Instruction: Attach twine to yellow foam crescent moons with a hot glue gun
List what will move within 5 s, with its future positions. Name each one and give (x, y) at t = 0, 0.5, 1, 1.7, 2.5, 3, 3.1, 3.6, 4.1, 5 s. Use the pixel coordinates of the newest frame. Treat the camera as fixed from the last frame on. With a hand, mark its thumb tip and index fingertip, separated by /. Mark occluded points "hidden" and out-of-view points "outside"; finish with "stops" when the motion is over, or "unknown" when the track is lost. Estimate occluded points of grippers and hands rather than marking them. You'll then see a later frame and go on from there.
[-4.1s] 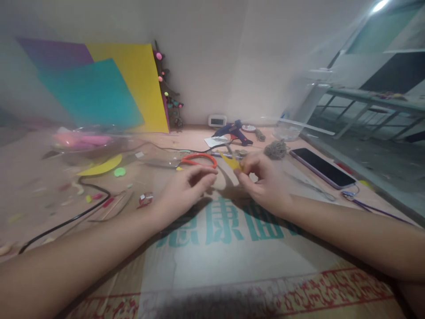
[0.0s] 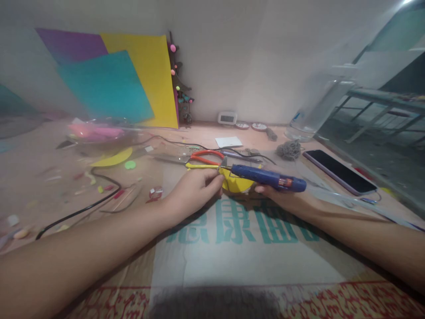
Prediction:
yellow foam crescent moon: (236, 184) (236, 185) (237, 184) (237, 183) (236, 181) (235, 180) (235, 180) (237, 179) (245, 186) (240, 175)
blue hot glue gun: (269, 179) (268, 178) (269, 178) (270, 177) (270, 175) (271, 174) (271, 174) (286, 142) (255, 119) (246, 129)
right hand: (250, 187)/(259, 186) (250, 186)/(257, 186) (251, 185)/(257, 186) (251, 184)/(257, 183) (253, 181)/(260, 183) (253, 180)/(259, 182) (253, 180)/(259, 183) (275, 149)/(266, 167) (246, 128)/(248, 129) (262, 139)/(255, 138)

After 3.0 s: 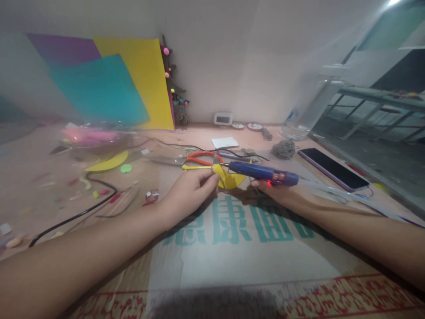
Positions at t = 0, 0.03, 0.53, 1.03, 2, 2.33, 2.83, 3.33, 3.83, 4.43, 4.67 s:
yellow foam crescent moon: (230, 180) (230, 180) (232, 179) (240, 186) (235, 176) (230, 164) (228, 163) (239, 185) (251, 197) (248, 203) (247, 203)
blue hot glue gun: (264, 174) (264, 174) (277, 142) (248, 120) (240, 130) stops
length of gray twine: hidden hidden (254, 187) (260, 188) (256, 188) (236, 174) (237, 163) (245, 171) hidden hidden hidden
left hand: (219, 176)/(216, 193) (219, 177)/(216, 193) (218, 175)/(217, 193) (225, 181)/(220, 196) (221, 172)/(216, 190) (215, 164)/(212, 181) (212, 161)/(209, 177) (222, 174)/(214, 191) (229, 178)/(218, 192) (228, 182)/(220, 200) (228, 182)/(221, 201)
right hand: (248, 180)/(254, 182) (248, 180)/(255, 182) (269, 148)/(261, 166) (241, 128)/(243, 129) (256, 139)/(250, 138) (245, 162)/(250, 169) (267, 174)/(266, 176) (267, 143)/(261, 140) (240, 172)/(227, 168) (233, 173)/(233, 175) (234, 171)/(231, 173)

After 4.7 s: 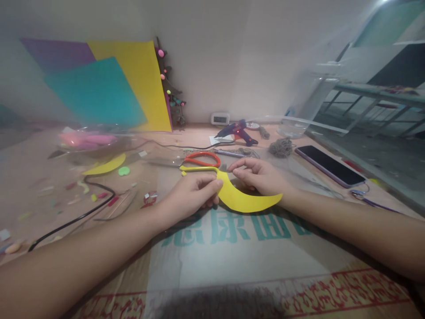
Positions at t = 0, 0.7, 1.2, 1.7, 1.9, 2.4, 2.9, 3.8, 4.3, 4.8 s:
yellow foam crescent moon: (244, 202) (244, 206) (241, 212) (238, 210) (238, 210) (240, 213) (240, 219) (243, 220) (243, 220) (241, 212)
left hand: (225, 182)/(218, 201) (225, 186)/(219, 204) (225, 186)/(218, 201) (224, 182)/(218, 190) (224, 182)/(219, 190) (226, 184)/(221, 193) (224, 180)/(222, 188) (222, 177)/(221, 185) (219, 175)/(218, 185) (224, 181)/(222, 187)
right hand: (231, 171)/(228, 172) (229, 178)/(221, 166) (230, 173)/(231, 176) (228, 177)/(231, 177) (228, 178)/(231, 176) (229, 174)/(231, 176) (226, 181)/(229, 183) (227, 181)/(231, 183) (227, 180)/(231, 182) (229, 174)/(234, 176)

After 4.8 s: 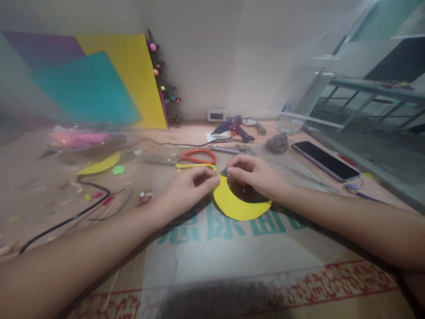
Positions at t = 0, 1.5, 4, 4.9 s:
yellow foam crescent moon: (236, 208) (239, 207) (214, 195) (213, 197)
blue hot glue gun: (233, 127) (233, 127) (233, 127) (255, 116)
left hand: (219, 178)/(218, 184) (218, 179)/(217, 185) (214, 174)/(204, 187) (214, 176)/(205, 187)

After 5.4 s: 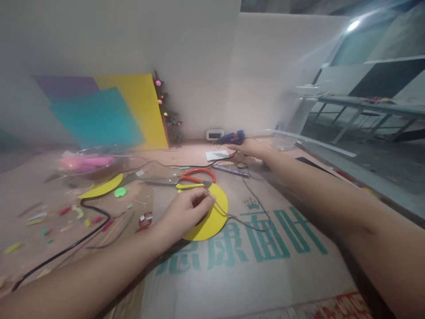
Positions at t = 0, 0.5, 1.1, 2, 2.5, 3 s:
left hand: (215, 198)/(204, 210) (215, 199)/(207, 212) (216, 200)/(209, 213) (214, 203)/(216, 209) (217, 200)/(208, 213) (216, 201)/(207, 213)

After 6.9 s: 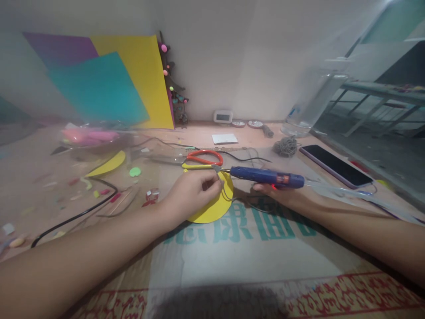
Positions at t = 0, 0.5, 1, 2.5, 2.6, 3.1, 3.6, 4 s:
blue hot glue gun: (267, 177) (267, 175) (265, 159) (239, 129) stops
length of gray twine: (230, 198) (231, 199) (248, 204) (250, 204) (249, 202) (227, 185) (228, 175) (228, 176)
right hand: (249, 184)/(259, 184) (249, 180)/(264, 184) (257, 165)/(258, 176) unknown

